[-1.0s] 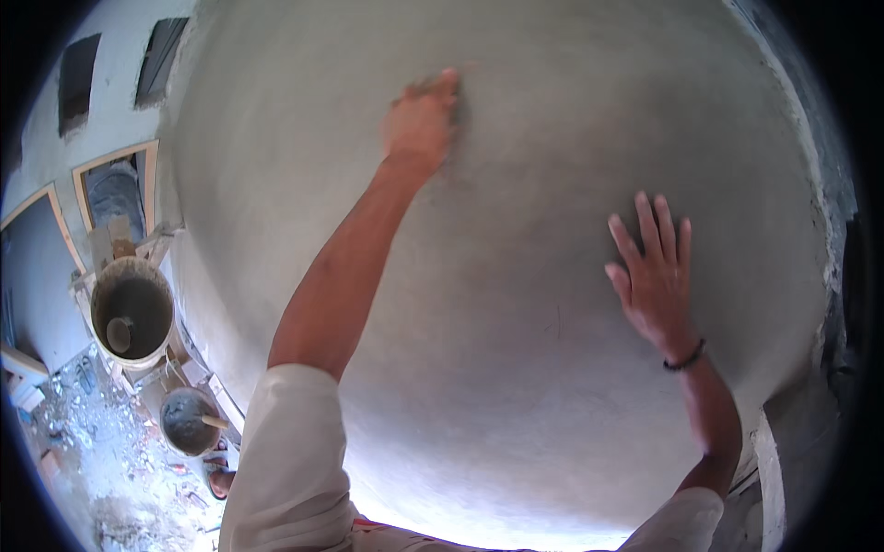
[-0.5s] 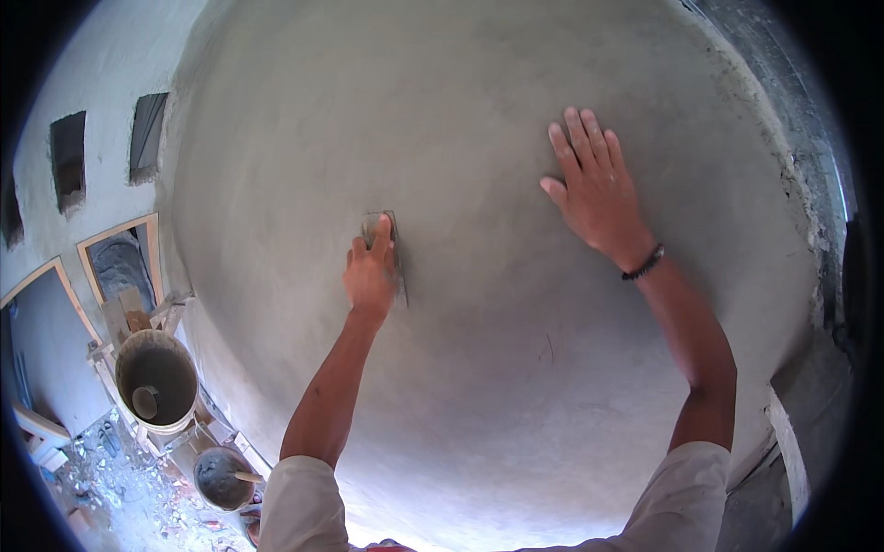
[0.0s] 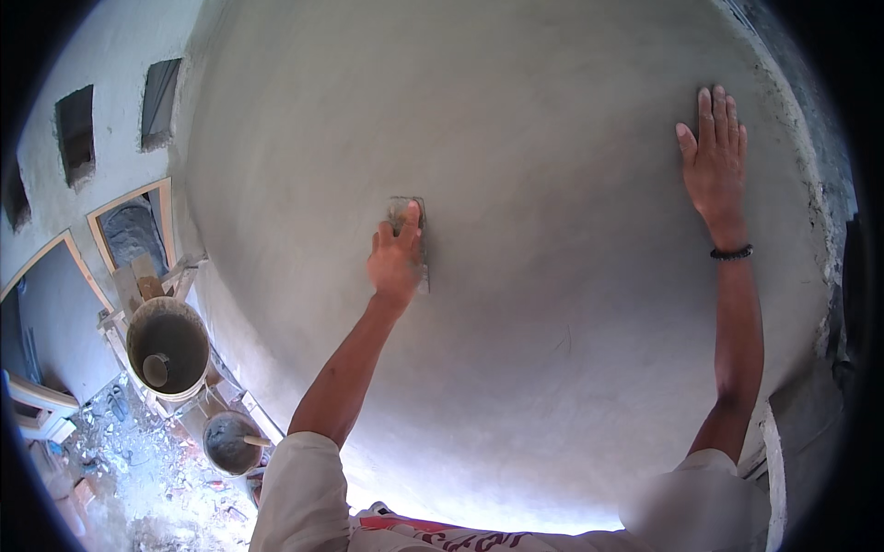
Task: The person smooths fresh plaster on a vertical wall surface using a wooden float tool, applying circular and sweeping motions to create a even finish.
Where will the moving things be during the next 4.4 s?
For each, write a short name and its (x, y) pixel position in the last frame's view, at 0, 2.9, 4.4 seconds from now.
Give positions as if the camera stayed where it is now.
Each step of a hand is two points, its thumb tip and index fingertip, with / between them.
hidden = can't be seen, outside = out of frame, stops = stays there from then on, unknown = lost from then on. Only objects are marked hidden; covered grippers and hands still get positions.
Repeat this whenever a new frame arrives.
rectangular plastering float: (407, 241) (175, 375) (443, 202)
left hand: (414, 237)/(416, 207) (159, 337)/(152, 330) (469, 218)/(457, 186)
right hand: (680, 124)/(701, 91) (729, 169)/(745, 145) (697, 197)/(704, 166)

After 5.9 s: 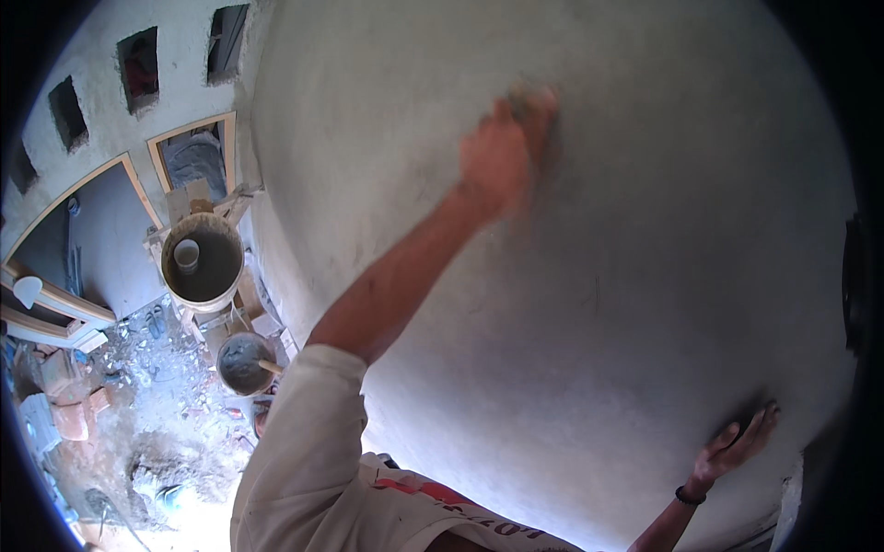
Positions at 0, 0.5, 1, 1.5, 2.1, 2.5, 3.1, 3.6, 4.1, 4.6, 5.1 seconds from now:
rectangular plastering float: (524, 142) (481, 95) (443, 182) (513, 195) (499, 158) (530, 173) (458, 212) (422, 154) (463, 206) (407, 228) (430, 240)
left hand: (530, 132)/(542, 96) (496, 81)/(493, 57) (453, 169)/(451, 155) (509, 165)/(510, 137) (519, 141)/(530, 108) (541, 157)/(552, 122) (451, 191)/(450, 167) (436, 140)/(437, 127) (476, 196)/(481, 168) (413, 209)/(409, 191) (425, 222)/(424, 198)
right hand: (739, 424)/(765, 404) (740, 422)/(763, 403) (740, 415)/(761, 397) (742, 413)/(762, 396) (740, 416)/(760, 398) (740, 415)/(760, 397) (740, 411)/(760, 393) (740, 413)/(761, 393) (745, 420)/(762, 407) (748, 428)/(756, 421) (745, 431)/(766, 419)

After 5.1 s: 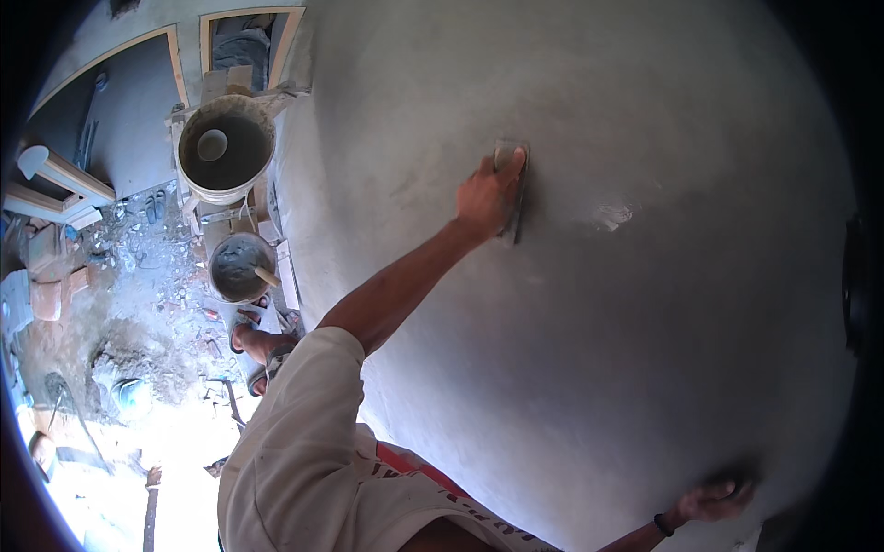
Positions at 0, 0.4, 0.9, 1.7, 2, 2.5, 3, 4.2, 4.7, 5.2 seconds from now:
rectangular plastering float: (508, 189) (546, 215) (668, 147) (776, 122) hidden hidden hidden (826, 226) (748, 44) (696, 97)
left hand: (510, 169)/(517, 143) (546, 212)/(575, 189) (677, 152)/(708, 136) (796, 125)/(809, 115) unknown
right hand: (734, 486)/(752, 482) (731, 487)/(747, 483) (731, 492)/(745, 488) (730, 497)/(742, 494) (731, 494)/(741, 493) (734, 496)/(742, 496) (732, 499)/(740, 500) (727, 503)/(735, 503) (731, 500)/(738, 502) (733, 494)/(740, 495)

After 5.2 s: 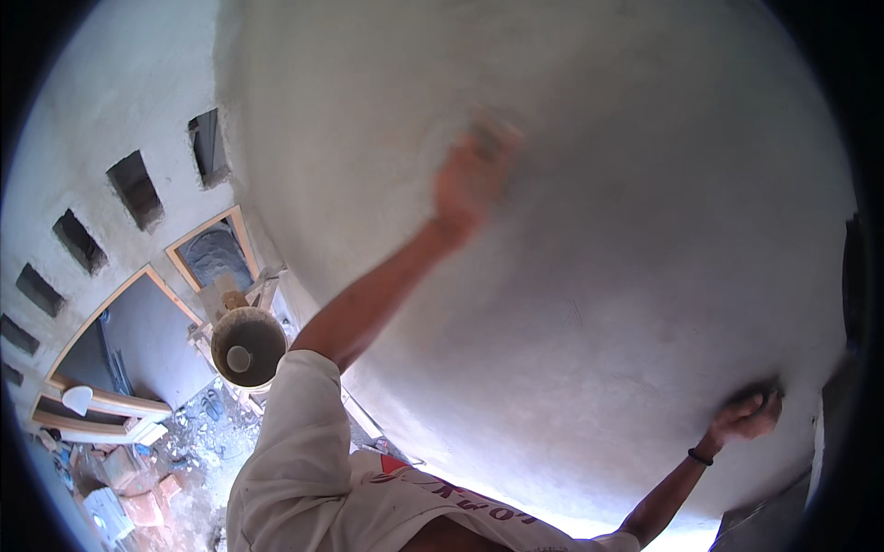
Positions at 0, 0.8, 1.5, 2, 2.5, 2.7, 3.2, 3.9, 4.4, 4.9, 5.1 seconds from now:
rectangular plastering float: (486, 159) (437, 189) (472, 136) (471, 164) (455, 217) (443, 318) (426, 327) (568, 351) (572, 341) (553, 379) (510, 388)
left hand: (507, 146)/(508, 118) (468, 193)/(459, 157) (471, 139)/(469, 109) (491, 158)/(479, 130) (456, 210)/(445, 184) (438, 298)/(439, 304) (419, 317)/(408, 307) (563, 351)/(584, 330) (566, 337)/(576, 312) (556, 387)/(569, 366) (512, 386)/(511, 368)
right hand: (763, 400)/(776, 394) (765, 391)/(781, 386) (758, 397)/(773, 388) (755, 396)/(770, 388) (739, 368)/(760, 340) (737, 367)/(757, 339) (735, 361)/(754, 335) (738, 370)/(756, 346) (742, 369)/(755, 349) stops

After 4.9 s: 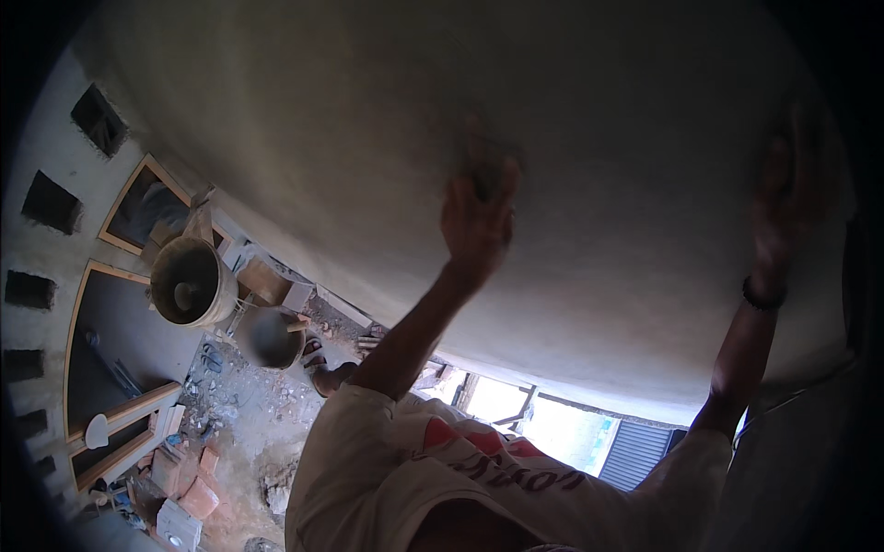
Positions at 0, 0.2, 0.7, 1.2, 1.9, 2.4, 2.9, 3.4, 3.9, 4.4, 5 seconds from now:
rectangular plastering float: (488, 186) (440, 218) (446, 178) (480, 121) (567, 227) (579, 217) (672, 198) (507, 140) (460, 93) (391, 222) (304, 341)
left hand: (497, 199)/(503, 161) (443, 215)/(432, 188) (478, 188)/(466, 146) (519, 150)/(518, 101) (566, 241)/(606, 223) (576, 236)/(618, 216) (658, 226)/(717, 206) (522, 160)/(521, 121) (478, 109)/(490, 62) (379, 217)/(363, 200) (289, 338)/(298, 331)
right hand: (782, 139)/(790, 106) (788, 141)/(796, 109) (789, 146)/(800, 113) (784, 144)/(793, 112) (797, 187)/(807, 156) (799, 292)/(815, 272) (799, 297)/(813, 272) (796, 301)/(811, 277) (795, 295)/(813, 275) (798, 296)/(818, 281) (755, 284)/(775, 252)

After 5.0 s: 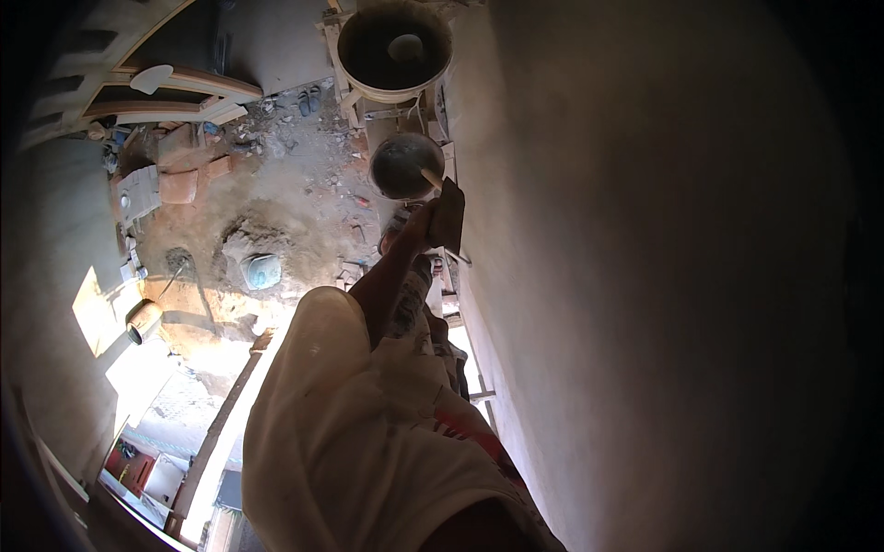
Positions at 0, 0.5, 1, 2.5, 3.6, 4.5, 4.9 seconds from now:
rectangular plastering float: (447, 217) (415, 224) (361, 218) (388, 198) (378, 182) (626, 228) (761, 345)
wooden-handled mortar trowel: (430, 177) (430, 177) (428, 175) (426, 178) (438, 187) (499, 209) (499, 209)
left hand: (438, 200)/(452, 204) (408, 202)/(419, 205) (358, 220)/(356, 207) (394, 207)/(387, 194) (386, 190)/(386, 172) (612, 190)/(643, 200) (755, 347)/(774, 311)
right hand: outside (508, 272)/(505, 269) (435, 190)/(441, 177) (436, 207)/(440, 197) (463, 222)/(462, 207) (655, 387)/(673, 386) outside

